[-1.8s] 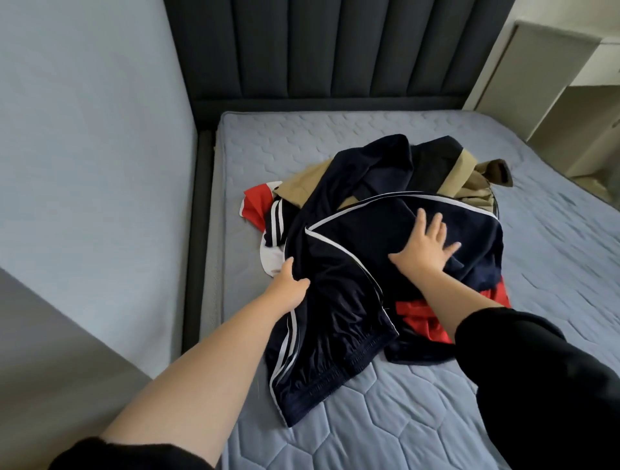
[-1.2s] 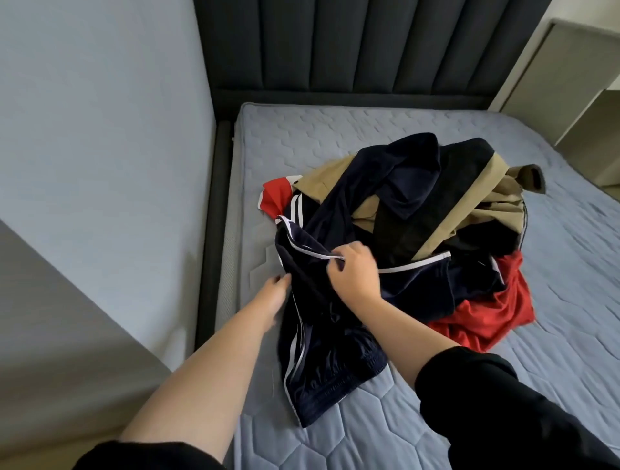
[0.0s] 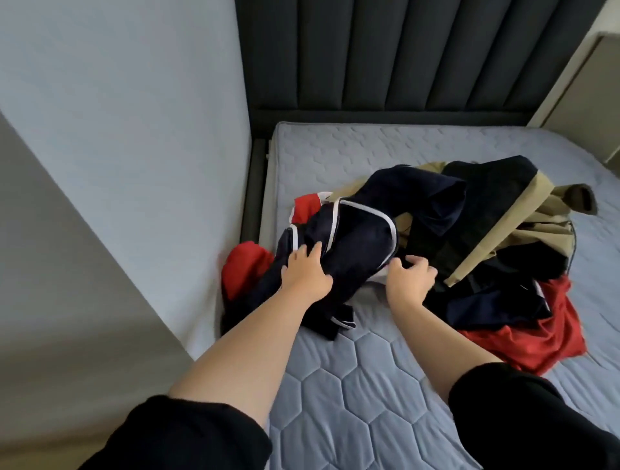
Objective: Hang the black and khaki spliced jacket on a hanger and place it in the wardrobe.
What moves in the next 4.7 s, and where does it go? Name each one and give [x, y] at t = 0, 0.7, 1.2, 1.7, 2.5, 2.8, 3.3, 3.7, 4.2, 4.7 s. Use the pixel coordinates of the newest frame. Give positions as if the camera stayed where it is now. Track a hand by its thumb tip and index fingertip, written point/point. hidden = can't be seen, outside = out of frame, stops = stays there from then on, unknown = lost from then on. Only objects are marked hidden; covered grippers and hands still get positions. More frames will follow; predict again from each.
black and khaki jacket: [494, 218] [487, 211] [495, 227] [550, 299] [470, 279] [453, 327] [427, 409] [407, 449] [404, 349] [515, 45]
navy track pants with white stripes: [325, 257] [293, 277] [293, 277] [293, 277] [293, 277] [293, 277] [293, 277] [293, 277] [293, 277] hidden
left hand: [325, 276]/[316, 238] [345, 257]/[357, 269] [363, 294]/[378, 285] [337, 261]/[350, 291] [344, 325]/[343, 322] [341, 284]/[350, 307] [323, 365]/[349, 353] [322, 304]/[330, 291] [348, 66]/[374, 110] unknown
right hand: [397, 261]/[405, 258] [405, 253]/[402, 254] [421, 235]/[417, 244] [422, 330]/[364, 317] [422, 309]/[430, 272] [399, 375]/[375, 369] [422, 324]/[450, 269] [443, 310]/[435, 317] outside unknown

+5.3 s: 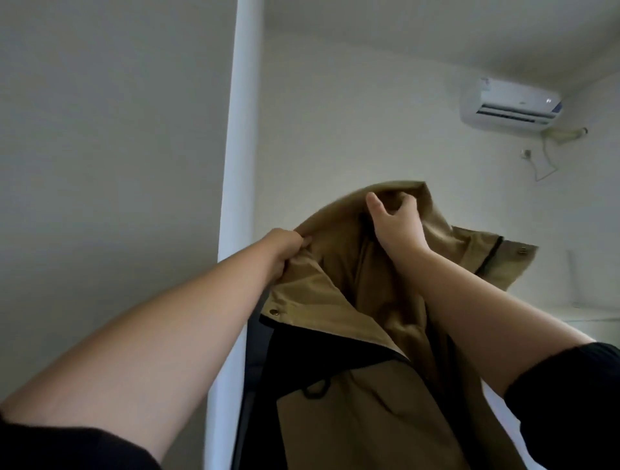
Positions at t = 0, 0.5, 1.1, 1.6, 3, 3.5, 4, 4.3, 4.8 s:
black and khaki jacket: [368, 344] [333, 412] [373, 418] [386, 388] [317, 466] [301, 452] [304, 463] outside outside
left hand: [308, 240]/[306, 248] [335, 269]/[333, 275] [341, 334]/[326, 318] [341, 314]/[345, 258] [290, 328]/[303, 324] [260, 305]/[272, 294] [305, 356]/[307, 356] [277, 330]/[282, 334] [299, 329]/[304, 331]
right hand: [372, 191]/[390, 194] [338, 329]/[334, 330] [369, 264]/[372, 275] [401, 238]/[402, 254] [353, 363]/[347, 366] [347, 356]/[342, 365] [338, 314]/[333, 333] [340, 349]/[350, 359] [325, 357]/[325, 354]

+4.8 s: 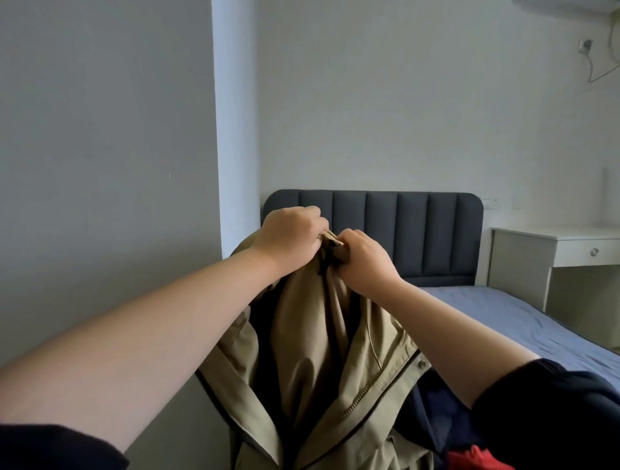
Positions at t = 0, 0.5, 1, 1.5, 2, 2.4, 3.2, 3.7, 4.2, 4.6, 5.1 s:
black and khaki jacket: [320, 368] [325, 344] [158, 299] outside outside hidden hidden hidden hidden hidden hidden
left hand: [311, 230]/[316, 233] [265, 192]/[276, 192] outside unknown
right hand: [339, 259]/[338, 256] [383, 219]/[376, 212] [208, 101]/[193, 84] outside outside outside unknown

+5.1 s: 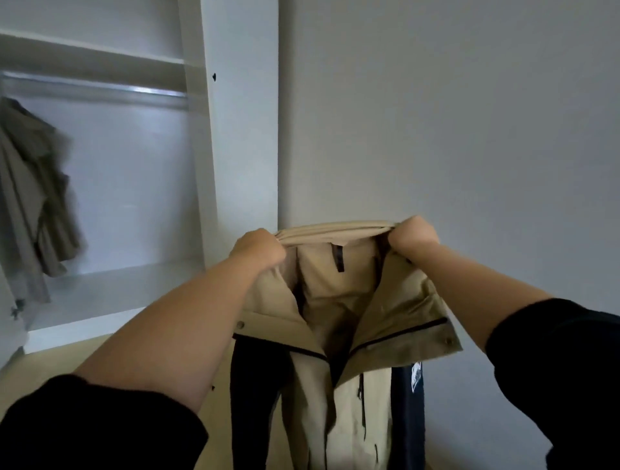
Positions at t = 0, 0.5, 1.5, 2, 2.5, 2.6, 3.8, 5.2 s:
black and khaki jacket: [334, 354] [370, 331] hidden hidden outside outside outside outside
left hand: [273, 252]/[271, 251] [343, 240]/[347, 243] unknown
right hand: [398, 236]/[398, 244] [457, 253]/[450, 258] unknown

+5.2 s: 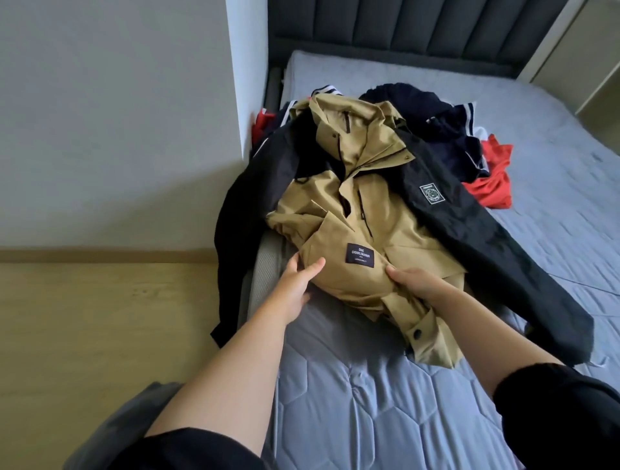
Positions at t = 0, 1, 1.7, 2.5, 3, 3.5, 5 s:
black and khaki jacket: [363, 213] [357, 244] [353, 241] [362, 234] [358, 239] [364, 240] [364, 259]
left hand: [326, 261]/[310, 251] [320, 310]/[322, 271] [371, 386]/[395, 335] [340, 301]/[349, 303] [329, 284]/[338, 294] [334, 276]/[335, 293] [325, 337]/[327, 310]
right hand: [381, 266]/[383, 283] [408, 317]/[404, 302] [470, 325]/[447, 314] [515, 302]/[520, 301] [429, 362]/[427, 324] [515, 321]/[522, 317] [398, 321]/[407, 293]

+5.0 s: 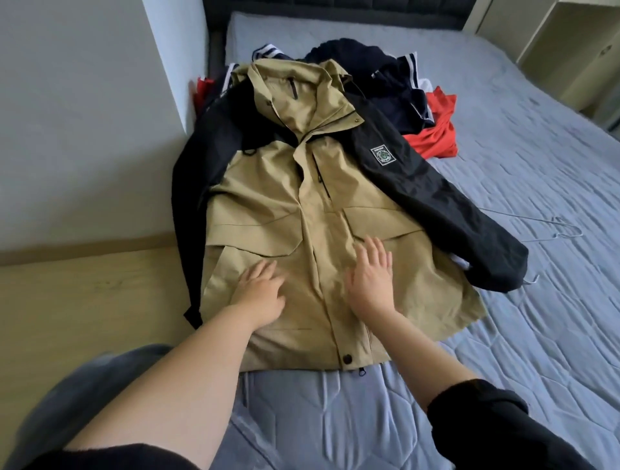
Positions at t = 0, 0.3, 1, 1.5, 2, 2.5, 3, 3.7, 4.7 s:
white wire hanger: [535, 231] [535, 231] [535, 231] [535, 231] [535, 231] [535, 231] [535, 231] [547, 230] [331, 202]
left hand: [287, 292]/[288, 267] [238, 279]/[206, 263] [215, 357]/[217, 366] [233, 288]/[229, 291] [267, 287]/[264, 258] [370, 283]/[369, 251] [382, 287]/[387, 245] [418, 308]/[450, 288] [280, 227]/[268, 193]
right hand: [352, 265]/[358, 240] [308, 279]/[312, 252] [307, 275]/[311, 253] [297, 286]/[296, 260] [314, 276]/[315, 249] [419, 282]/[419, 258] [437, 280]/[442, 287] [517, 268]/[509, 274] [346, 169]/[348, 187]

